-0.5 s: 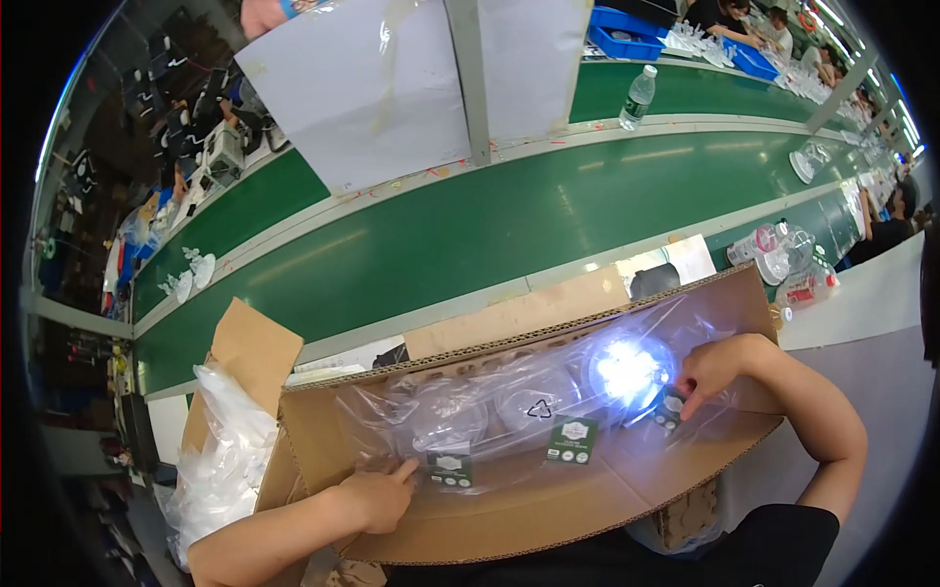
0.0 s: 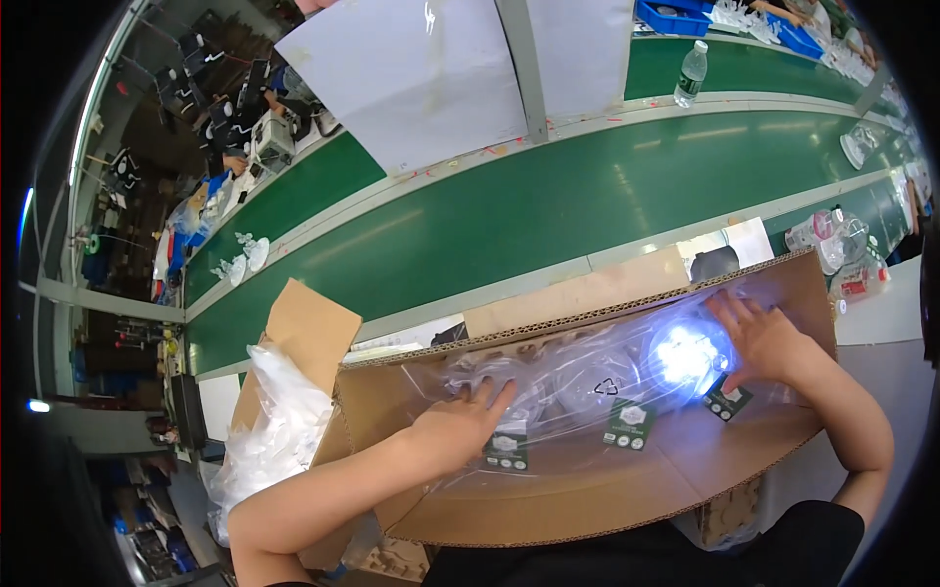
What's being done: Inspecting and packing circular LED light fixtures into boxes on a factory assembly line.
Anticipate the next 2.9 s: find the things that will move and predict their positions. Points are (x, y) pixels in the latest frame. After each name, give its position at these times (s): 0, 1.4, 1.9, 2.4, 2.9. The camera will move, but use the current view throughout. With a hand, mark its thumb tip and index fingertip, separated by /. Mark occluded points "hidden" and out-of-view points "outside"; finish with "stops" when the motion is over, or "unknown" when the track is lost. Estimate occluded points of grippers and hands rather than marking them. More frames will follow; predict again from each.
long open cardboard box: (585, 414) (606, 397) (587, 397) (568, 385) (568, 385)
clear plastic bag with three round LED lights: (590, 386) (601, 370) (590, 370) (580, 381) (580, 381)
left hand: (472, 450)/(507, 386) (383, 466)/(346, 422) (378, 453)/(351, 406) (366, 476)/(326, 431) (371, 533)/(358, 516)
right hand: (720, 387)/(712, 302) (801, 312)/(808, 284) (813, 297)/(817, 274) (710, 373)/(714, 343) (645, 380)/(646, 343)

